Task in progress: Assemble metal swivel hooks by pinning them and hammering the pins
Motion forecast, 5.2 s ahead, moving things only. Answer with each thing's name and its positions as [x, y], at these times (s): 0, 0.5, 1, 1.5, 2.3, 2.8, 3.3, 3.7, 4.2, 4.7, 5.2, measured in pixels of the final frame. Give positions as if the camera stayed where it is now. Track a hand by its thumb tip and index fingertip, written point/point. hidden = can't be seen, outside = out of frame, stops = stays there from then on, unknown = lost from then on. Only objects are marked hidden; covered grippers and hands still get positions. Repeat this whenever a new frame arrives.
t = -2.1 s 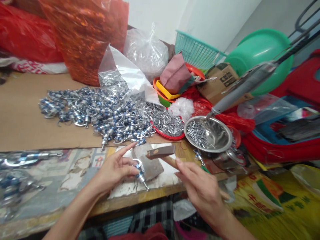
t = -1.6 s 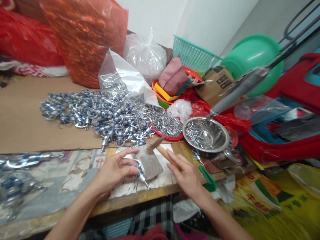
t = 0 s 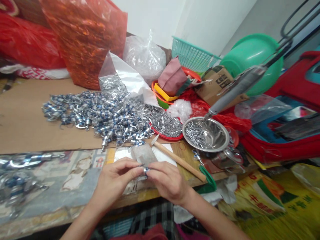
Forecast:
wooden-handled hammer: [174, 157] [174, 157] [174, 157] [174, 157] [174, 157] [174, 157] [170, 155] [172, 154] [165, 168] [169, 159] [175, 160]
silver and blue swivel hook: [145, 171] [144, 170] [141, 173] [140, 172] [139, 173] [139, 173] [140, 173] [140, 172] [139, 173] [101, 178] [49, 184]
left hand: [143, 169]/[145, 170] [141, 170]/[145, 170] [142, 171]/[136, 150] [140, 169]/[134, 145] [139, 171]/[135, 147] [139, 171]/[135, 146] [138, 171]/[135, 147] [139, 170]/[135, 147] [141, 170]/[136, 146] [72, 163]/[68, 143] [112, 135]/[109, 130]
right hand: [151, 179]/[144, 175] [155, 177]/[145, 175] [170, 130]/[165, 126] [170, 127]/[166, 126] [141, 167]/[137, 169] [140, 166]/[136, 166] [161, 147]/[160, 144] [171, 162]/[168, 149] [173, 178]/[159, 164] [167, 158]/[164, 151] [164, 130]/[163, 130]

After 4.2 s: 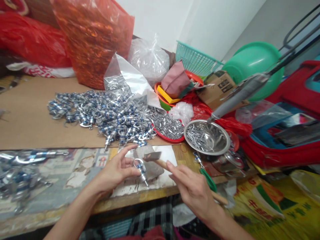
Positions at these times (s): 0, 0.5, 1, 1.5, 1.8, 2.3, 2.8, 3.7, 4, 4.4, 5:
wooden-handled hammer: [170, 169] [172, 160] [177, 163] stops
silver and blue swivel hook: [142, 173] [105, 177] [56, 182] stops
silver and blue swivel hook: hidden hidden [108, 134] [143, 159] [146, 161] [144, 158] [147, 164] [143, 171] stops
left hand: [145, 171]/[139, 147] [77, 161]/[75, 142] [116, 135]/[113, 130] [152, 173]/[150, 156] [148, 159]/[145, 142] [146, 159]/[148, 158] [141, 159]/[143, 160] [144, 169]/[135, 149] [145, 170]/[138, 147] [141, 171]/[139, 146] [141, 172]/[139, 147]
right hand: [175, 179]/[162, 165] [168, 159]/[166, 152] [166, 131]/[165, 131] [163, 136]/[160, 134] [155, 152]/[150, 151] [149, 156]/[144, 152] [156, 172]/[147, 170] [155, 162]/[149, 162] [172, 135]/[167, 133] [164, 141]/[162, 140] [146, 168]/[145, 172]

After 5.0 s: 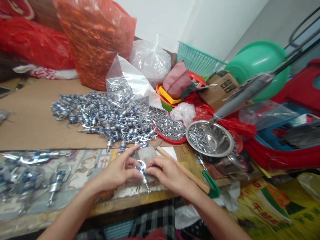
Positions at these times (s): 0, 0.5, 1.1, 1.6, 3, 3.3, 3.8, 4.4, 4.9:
wooden-handled hammer: [179, 165] [179, 165] [181, 163] [170, 163] [179, 163] stops
left hand: [143, 174]/[141, 147] [143, 174]/[141, 148] [142, 174]/[141, 147] [144, 174]/[145, 153] [141, 172]/[146, 172] [143, 168]/[144, 172] [143, 169]/[145, 171] [145, 171]/[146, 162] [146, 170]/[142, 151]
right hand: [147, 169]/[147, 173] [150, 159]/[147, 159] [185, 174]/[180, 159] [171, 171]/[166, 157] [149, 170]/[142, 172] [153, 183]/[145, 182] [153, 181]/[145, 180] [150, 184]/[146, 180] [171, 135]/[168, 132]

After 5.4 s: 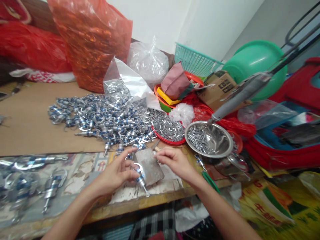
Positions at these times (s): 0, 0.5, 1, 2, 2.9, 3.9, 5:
left hand: [140, 173]/[139, 150] [140, 174]/[139, 151] [140, 174]/[139, 152] [139, 174]/[139, 167] [142, 177]/[142, 163] [140, 178]/[142, 178] [143, 177]/[140, 157]
right hand: [157, 156]/[154, 157] [136, 171]/[132, 169] [173, 165]/[172, 161] [175, 168]/[171, 160] [157, 151]/[152, 151] [148, 188]/[148, 176] [169, 136]/[165, 134]

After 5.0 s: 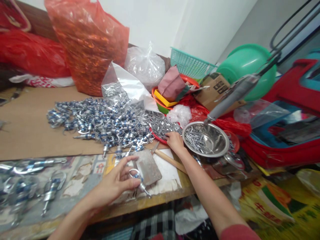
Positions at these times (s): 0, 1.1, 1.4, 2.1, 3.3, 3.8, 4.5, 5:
wooden-handled hammer: [174, 164] [174, 164] [174, 164] [174, 164] [174, 164] [173, 168] [165, 186] [168, 167]
silver and blue swivel hook: [141, 184] [139, 177] [140, 181] [139, 180] [138, 178] [139, 181] [138, 182] [91, 192]
right hand: [167, 137]/[163, 135] [146, 184]/[135, 179] [165, 168]/[160, 156] [151, 170]/[158, 152] [148, 189]/[136, 180] [174, 171]/[171, 164] [169, 185]/[158, 170] [166, 159]/[163, 154]

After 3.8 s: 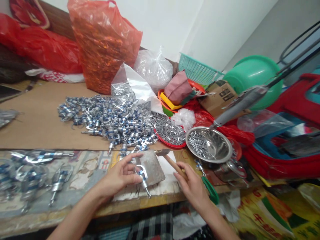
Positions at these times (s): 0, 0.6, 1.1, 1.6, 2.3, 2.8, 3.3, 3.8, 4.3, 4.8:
wooden-handled hammer: [178, 169] [173, 184] [173, 168] [183, 177] stops
silver and blue swivel hook: [143, 179] [142, 180] [98, 186] [30, 194] stops
silver and blue swivel hook: hidden hidden hidden [111, 148] [148, 167] [145, 168] [149, 171] [150, 173] [149, 176] [144, 183]
right hand: [177, 173]/[174, 165] [173, 186]/[163, 170] [169, 160]/[166, 155] [167, 135]/[166, 135] [161, 142]/[159, 143] [148, 164]/[147, 166] [155, 181]/[152, 177] [160, 183]/[152, 179] [159, 184]/[149, 181] [149, 188]/[144, 184]

